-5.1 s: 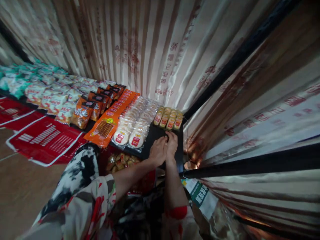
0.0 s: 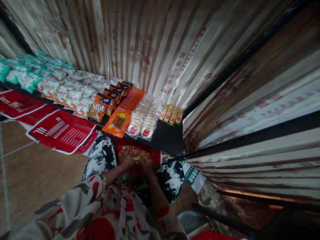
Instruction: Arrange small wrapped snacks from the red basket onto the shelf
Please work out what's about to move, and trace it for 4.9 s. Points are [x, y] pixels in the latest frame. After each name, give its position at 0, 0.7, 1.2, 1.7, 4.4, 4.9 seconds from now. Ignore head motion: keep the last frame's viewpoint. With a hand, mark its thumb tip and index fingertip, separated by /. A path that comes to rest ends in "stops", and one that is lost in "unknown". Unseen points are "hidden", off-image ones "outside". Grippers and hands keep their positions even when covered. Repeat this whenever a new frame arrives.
small yellow wrapped snack with red label: [137, 158] [140, 156] [142, 158] [143, 158] [153, 153] [154, 153]
right hand: [141, 159]/[139, 155] [142, 156]/[141, 154] [145, 155]/[144, 154] [147, 155]/[146, 154] [154, 155]/[154, 154] [156, 155]/[155, 154]

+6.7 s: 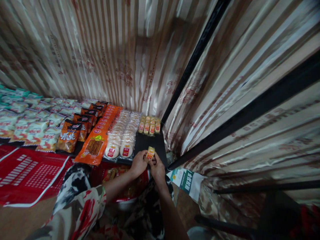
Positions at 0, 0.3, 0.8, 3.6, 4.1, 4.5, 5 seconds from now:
small yellow wrapped snack with red label: [150, 154] [152, 151] [155, 147] [157, 130] stops
left hand: [146, 157]/[149, 153] [150, 155]/[151, 151] [152, 152]/[154, 148] unknown
right hand: [150, 159]/[153, 151] [153, 157]/[155, 150] [157, 152]/[157, 148] [157, 137]/[159, 131] [157, 140]/[159, 134] [153, 147]/[153, 141] [147, 156]/[146, 150]

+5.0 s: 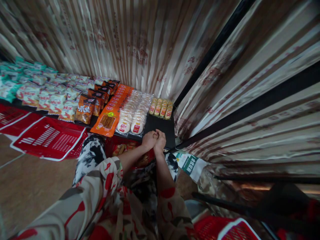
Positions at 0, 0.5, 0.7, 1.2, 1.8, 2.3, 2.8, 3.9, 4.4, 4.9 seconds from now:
left hand: [156, 136]/[158, 136] [146, 146]/[150, 146] [140, 150]/[144, 150] [130, 157]/[133, 154] [130, 161]/[133, 159] [128, 157]/[131, 158] [126, 155]/[130, 154] [130, 151]/[131, 153] [130, 156]/[131, 154] [131, 157]/[132, 153]
right hand: [157, 135]/[156, 130] [148, 145]/[146, 140] [142, 149]/[140, 145] [134, 159]/[132, 155] [132, 161]/[132, 160] [134, 161]/[131, 159] [133, 162]/[131, 158] [134, 160]/[133, 153] [136, 162]/[132, 154] unknown

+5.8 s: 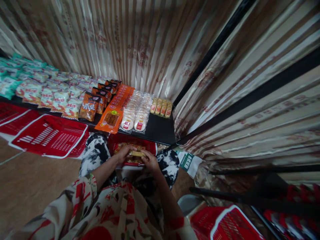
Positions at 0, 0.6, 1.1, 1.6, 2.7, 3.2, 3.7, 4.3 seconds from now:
small yellow wrapped snack with red label: [137, 154] [143, 148] [149, 146] [152, 145] [155, 140] [158, 133] [159, 128] [156, 119]
left hand: [133, 150]/[137, 149] [138, 141]/[141, 144] [144, 139]/[147, 143] [146, 141]/[148, 136] [154, 143]/[153, 141] [157, 135]/[157, 134] [156, 132]/[157, 129] [158, 126]/[158, 122]
right hand: [142, 157]/[140, 151] [147, 153]/[145, 149] [153, 149]/[150, 148] [159, 145]/[156, 146] [161, 133]/[159, 134] [159, 135]/[158, 134] [159, 131]/[158, 130] [157, 123]/[156, 122]

